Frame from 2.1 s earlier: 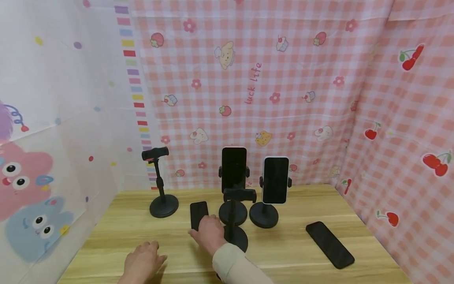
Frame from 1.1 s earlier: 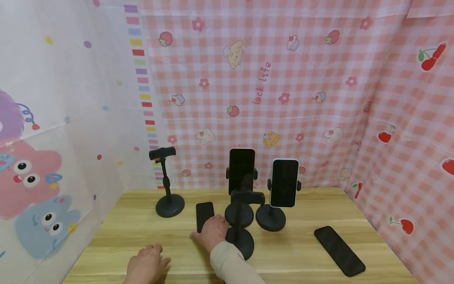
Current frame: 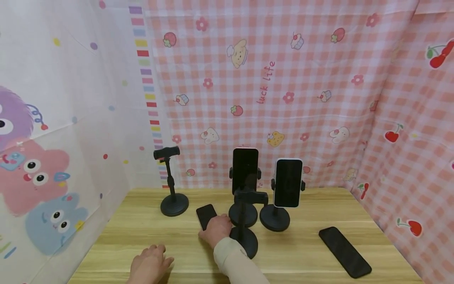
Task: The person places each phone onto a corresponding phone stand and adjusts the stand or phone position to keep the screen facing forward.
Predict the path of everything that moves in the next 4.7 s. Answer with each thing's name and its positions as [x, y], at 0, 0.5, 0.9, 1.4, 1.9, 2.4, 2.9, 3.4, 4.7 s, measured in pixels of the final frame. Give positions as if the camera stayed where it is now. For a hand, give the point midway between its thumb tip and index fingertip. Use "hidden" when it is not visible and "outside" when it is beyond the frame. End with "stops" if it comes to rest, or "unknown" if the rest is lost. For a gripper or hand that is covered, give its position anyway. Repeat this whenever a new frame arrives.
pink-edged smartphone: [210, 219] [207, 223] [205, 231] [202, 230] [210, 230] [219, 236] [229, 242] [239, 242] [250, 211]
left hand: [171, 253] [173, 253] [176, 252] [180, 251] [183, 249] [186, 245] [193, 236] [201, 225] [233, 195]
right hand: [210, 225] [208, 231] [207, 236] [207, 237] [217, 238] [228, 242] [236, 249] [242, 249] [248, 218]

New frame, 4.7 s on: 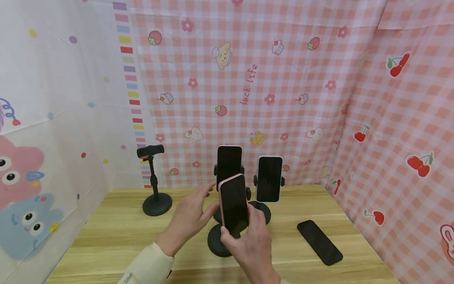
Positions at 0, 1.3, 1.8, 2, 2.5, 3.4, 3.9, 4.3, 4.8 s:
pink-edged smartphone: [233, 205] [240, 194] [241, 192] [242, 191] [242, 191] [241, 190] [238, 192] [234, 193] [232, 194]
left hand: [218, 191] [230, 194] [231, 194] [231, 194] [231, 194] [228, 185] [226, 186] [223, 187] [223, 192]
right hand: [232, 212] [238, 200] [239, 197] [239, 196] [240, 196] [239, 196] [239, 195] [245, 184] [242, 186]

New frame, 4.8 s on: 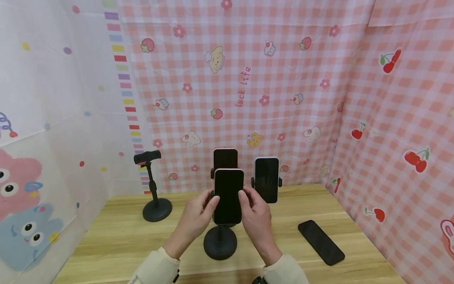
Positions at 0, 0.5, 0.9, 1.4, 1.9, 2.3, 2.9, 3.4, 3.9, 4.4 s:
left hand: [220, 195] [219, 195] [217, 194] [216, 190] [216, 193] [217, 194] [220, 198] [218, 204] [215, 212] [210, 218]
right hand: [238, 188] [236, 188] [235, 186] [234, 184] [233, 185] [235, 186] [238, 187] [240, 190] [246, 199] [249, 218]

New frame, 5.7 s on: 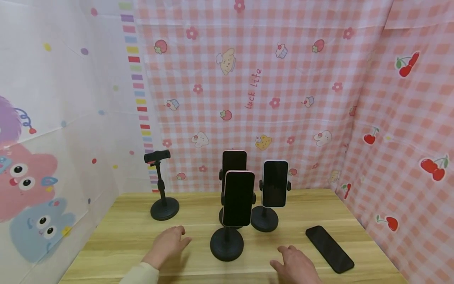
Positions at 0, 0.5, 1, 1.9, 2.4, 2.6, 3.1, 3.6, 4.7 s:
black phone stand: [161, 186] [161, 186] [161, 186] [161, 186] [161, 186] [161, 186] [162, 186] [163, 187] [174, 197]
left hand: [188, 233] [176, 230] [167, 222] [161, 196] [163, 186] [162, 181] [164, 177] [165, 176] [175, 185]
right hand: [271, 253] [275, 259] [279, 265] [279, 268] stops

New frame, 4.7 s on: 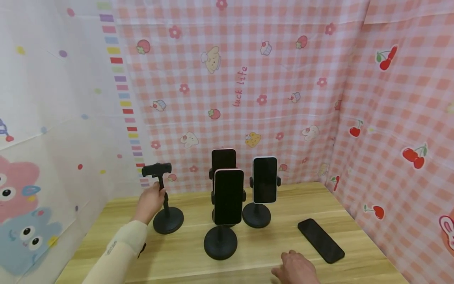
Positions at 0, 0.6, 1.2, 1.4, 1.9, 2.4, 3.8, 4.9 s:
black phone stand: [164, 199] [177, 205] [182, 208] [182, 208] [182, 209] [182, 208] [177, 207] [177, 207]
left hand: [166, 187] [179, 193] [183, 196] [183, 196] [183, 197] [182, 198] [178, 197] [178, 198]
right hand: [274, 264] [273, 264] [275, 263] [277, 261] [281, 257] [294, 248] [314, 245] [316, 246]

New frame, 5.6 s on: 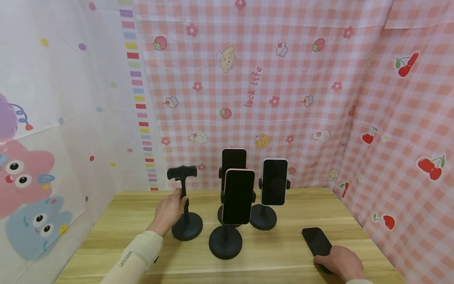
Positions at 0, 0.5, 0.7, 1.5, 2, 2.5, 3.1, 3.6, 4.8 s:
black smartphone: [321, 250] [306, 247] [302, 244] [290, 242] [284, 246] [269, 253] [250, 258] [233, 257] [208, 239]
right hand: [317, 255] [304, 254] [300, 252] [288, 252] [282, 256] [270, 263] [253, 268] [236, 264] [211, 246]

